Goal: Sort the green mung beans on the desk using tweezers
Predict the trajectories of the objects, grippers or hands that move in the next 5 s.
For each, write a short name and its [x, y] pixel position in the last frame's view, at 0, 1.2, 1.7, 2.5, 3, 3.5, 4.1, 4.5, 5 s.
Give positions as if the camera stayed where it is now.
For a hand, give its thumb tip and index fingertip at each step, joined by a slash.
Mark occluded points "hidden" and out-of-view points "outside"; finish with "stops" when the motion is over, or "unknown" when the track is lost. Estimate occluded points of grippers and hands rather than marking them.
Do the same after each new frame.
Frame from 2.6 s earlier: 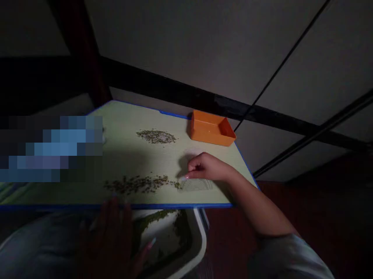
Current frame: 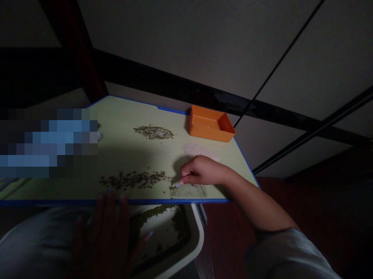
clear plastic protractor: [188, 190] [186, 186] [179, 186] [186, 177] [185, 185] [195, 186] [191, 189] [191, 189] [190, 186]
left hand: [145, 231]/[126, 203] [145, 231]/[126, 204] [152, 233]/[126, 201] [151, 233]/[126, 201] [150, 233]/[125, 200] stops
right hand: [178, 187]/[192, 184] [176, 179]/[190, 179] [168, 182]/[181, 181] [177, 173]/[188, 172] [176, 183]/[190, 181] [183, 185]/[197, 181] [181, 186]/[194, 183] [180, 186]/[194, 184] [180, 182]/[195, 180]

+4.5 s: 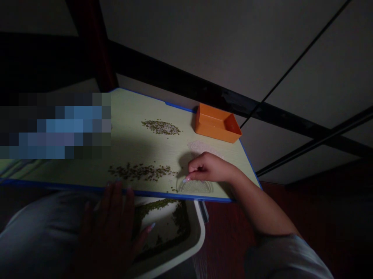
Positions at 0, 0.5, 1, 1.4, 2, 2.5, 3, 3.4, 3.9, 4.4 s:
clear plastic protractor: [195, 185] [194, 182] [190, 184] [193, 183] [191, 182] [186, 185] [190, 183] [190, 186] [190, 186] [188, 190]
right hand: [185, 182]/[199, 181] [185, 178]/[199, 177] [181, 179]/[195, 179] [183, 179]/[198, 178] [183, 176]/[195, 177] [178, 178]/[191, 180] [181, 178]/[194, 178] [181, 182]/[195, 181] [181, 180]/[195, 181] [179, 187]/[194, 185]

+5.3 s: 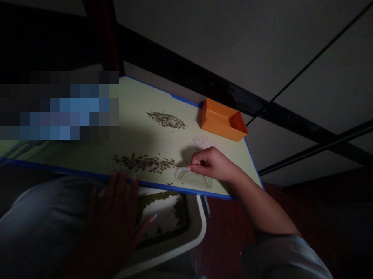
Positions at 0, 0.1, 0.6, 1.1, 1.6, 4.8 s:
clear plastic protractor: [194, 177] [196, 177] [198, 179] [186, 179] [190, 180] [181, 153]
right hand: [186, 169]/[200, 172] [188, 170]/[202, 172] [189, 173]/[203, 175] [178, 172]/[191, 174] [183, 173]/[195, 175] [177, 149]/[184, 150]

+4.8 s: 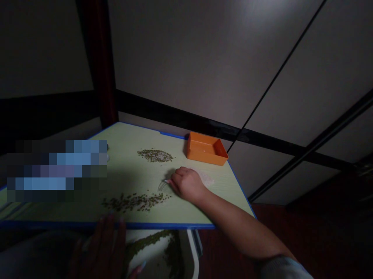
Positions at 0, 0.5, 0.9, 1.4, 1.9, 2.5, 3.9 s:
clear plastic protractor: [171, 187] [173, 195] [179, 192] [178, 201] [184, 203] [187, 200] [184, 202]
right hand: [167, 183]/[174, 182] [165, 191]/[175, 193] [172, 186]/[179, 189] [170, 195]/[180, 197] [175, 198]/[184, 199] [179, 194]/[187, 195] [176, 195]/[185, 197]

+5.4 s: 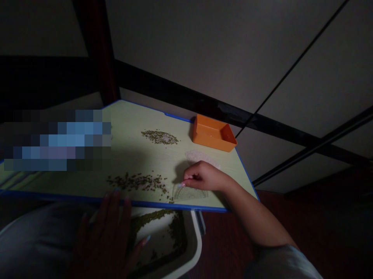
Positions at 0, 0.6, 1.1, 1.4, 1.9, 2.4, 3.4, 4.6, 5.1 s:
clear plastic protractor: [191, 192] [187, 192] [186, 195] [191, 192] [189, 188] [188, 190] [188, 190] [184, 190] [180, 186]
right hand: [180, 188]/[194, 188] [177, 188]/[189, 189] [178, 190]/[191, 190] [183, 186]/[196, 186] [183, 182]/[194, 183] [181, 185]/[195, 185] [183, 182]/[194, 184] [177, 181]/[190, 183] [177, 176]/[187, 180]

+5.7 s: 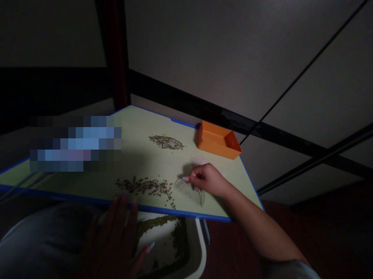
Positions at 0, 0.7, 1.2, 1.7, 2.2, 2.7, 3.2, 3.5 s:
clear plastic protractor: [190, 190] [185, 191] [187, 186] [195, 182] [201, 172] [184, 185] [197, 176] [199, 171]
right hand: [184, 180]/[194, 186] [178, 182]/[188, 187] [185, 176]/[192, 179] [189, 175]/[200, 179] [197, 163]/[203, 167] [180, 176]/[187, 180] [195, 166]/[200, 170] [196, 162]/[201, 165]

